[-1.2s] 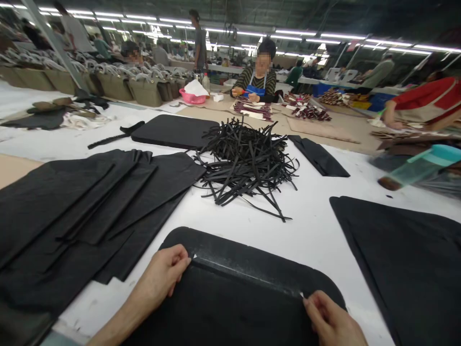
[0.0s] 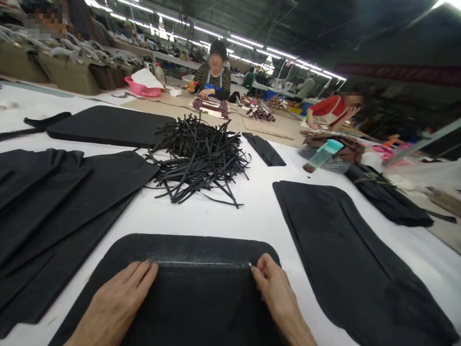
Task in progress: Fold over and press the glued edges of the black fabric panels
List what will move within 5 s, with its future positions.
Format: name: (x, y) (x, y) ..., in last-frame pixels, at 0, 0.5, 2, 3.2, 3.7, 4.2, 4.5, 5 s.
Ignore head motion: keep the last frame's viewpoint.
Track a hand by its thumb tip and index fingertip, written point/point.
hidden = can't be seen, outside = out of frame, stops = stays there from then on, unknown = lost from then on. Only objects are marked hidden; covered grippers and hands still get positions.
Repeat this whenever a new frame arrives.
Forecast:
black fabric panel with slit: (198, 298) (196, 298) (193, 293) (192, 255) (195, 259) (198, 265) (199, 261) (199, 300)
thin black strip: (215, 200) (215, 200) (215, 200) (215, 200) (215, 200) (208, 210) (225, 219) (201, 243)
left hand: (126, 288)/(158, 271) (126, 302)/(170, 273) (140, 313)/(176, 278) unknown
right hand: (255, 268)/(260, 276) (264, 270)/(261, 274) (234, 288)/(215, 272) (259, 249)/(254, 253) (234, 211)/(228, 212) (228, 219)/(225, 219) (212, 217)/(208, 214) (215, 259)/(207, 255)

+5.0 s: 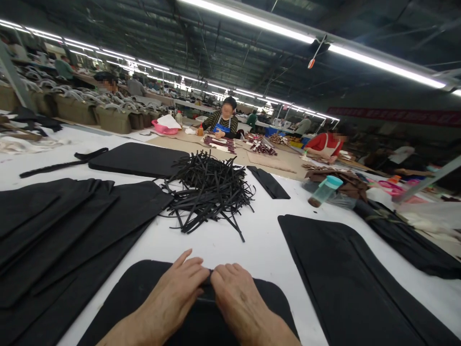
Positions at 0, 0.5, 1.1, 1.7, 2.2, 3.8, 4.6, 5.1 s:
black fabric panel with slit: (202, 312) (202, 312) (202, 312) (192, 334) (195, 331) (207, 333) (192, 331) (195, 335)
thin black strip: (211, 273) (217, 319) (213, 304) (206, 290) (205, 289) (211, 287) (203, 286) hidden
left hand: (194, 286)/(211, 280) (186, 315)/(177, 336) (168, 299)/(161, 312) (156, 279)/(154, 286) (155, 278)/(154, 287) unknown
right hand: (223, 294)/(215, 289) (249, 330)/(239, 318) (265, 306)/(270, 322) (260, 297)/(266, 316) (258, 296)/(266, 314) (264, 299)/(267, 309) (220, 309)/(210, 289) (220, 316)/(206, 289)

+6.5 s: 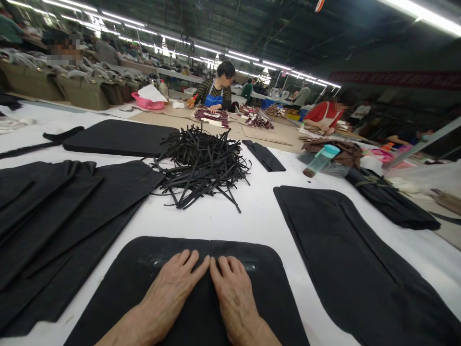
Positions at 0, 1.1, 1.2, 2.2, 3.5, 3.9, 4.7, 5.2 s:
black fabric panel with slit: (194, 300) (196, 304) (194, 304) (193, 315) (194, 306) (202, 306) (190, 311) (192, 308)
left hand: (182, 274)/(207, 260) (105, 290)/(137, 265) (105, 288)/(134, 262) (175, 319)/(207, 298) (223, 281)/(231, 283) (183, 288)/(196, 288) (150, 280)/(163, 261) (182, 273)/(192, 278)
right hand: (220, 278)/(211, 260) (266, 274)/(251, 265) (266, 270)/(254, 270) (225, 230)/(227, 243) (247, 254)/(235, 241) (243, 277)/(232, 280) (212, 282)/(201, 284) (210, 277)/(201, 282)

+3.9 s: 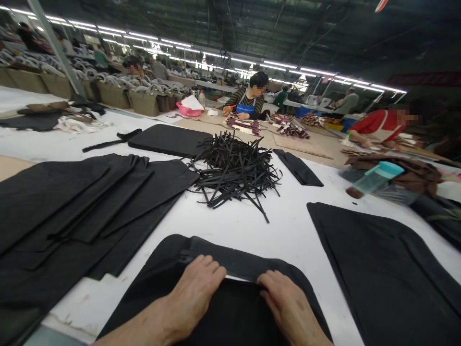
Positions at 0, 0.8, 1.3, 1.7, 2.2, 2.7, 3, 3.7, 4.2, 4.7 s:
black fabric panel with slit: (227, 306) (217, 306) (218, 304) (220, 301) (220, 303) (223, 305) (227, 304) (227, 303) (220, 305) (223, 305)
left hand: (211, 282)/(222, 286) (184, 265)/(196, 252) (211, 267)/(218, 275) (212, 272)/(218, 280) (211, 285)/(220, 280) (217, 293)/(237, 279) (218, 291)/(247, 282) (216, 288)/(247, 282) (223, 298)/(240, 278) (188, 273)/(202, 267)
right hand: (270, 290)/(257, 289) (238, 285)/(227, 284) (236, 280)/(227, 282) (233, 277)/(229, 282) (236, 291)/(228, 280) (259, 297)/(253, 294) (279, 305)/(269, 297) (298, 318)/(281, 294) (294, 317)/(275, 298) (229, 286)/(218, 282)

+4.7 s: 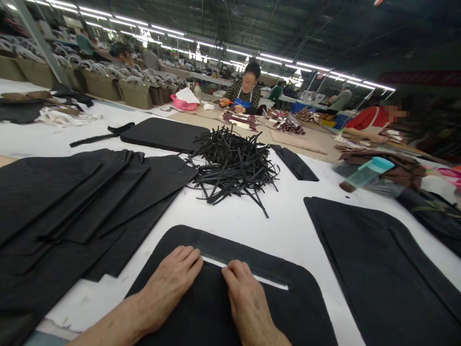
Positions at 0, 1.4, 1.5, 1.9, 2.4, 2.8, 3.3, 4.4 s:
left hand: (191, 270)/(205, 263) (173, 262)/(188, 260) (173, 262)/(190, 256) (168, 268)/(192, 260) (184, 255)/(201, 254) (185, 249)/(193, 257) (193, 249)/(197, 258) (197, 247)/(196, 253)
right hand: (232, 281)/(221, 278) (209, 306)/(189, 252) (206, 303)/(190, 253) (237, 289)/(225, 273) (218, 264)/(213, 269) (215, 265)/(209, 264) (215, 257)/(211, 262) (234, 262)/(231, 266)

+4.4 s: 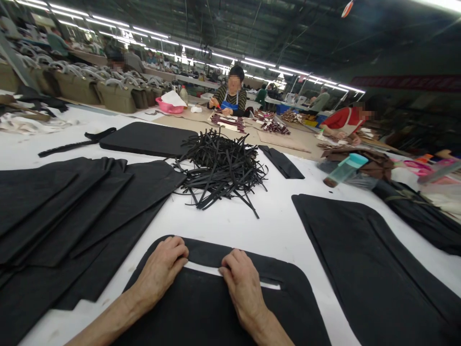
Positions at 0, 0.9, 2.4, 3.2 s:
left hand: (186, 256)/(186, 264) (186, 252)/(187, 261) (185, 276)/(207, 261) (194, 280)/(212, 263)

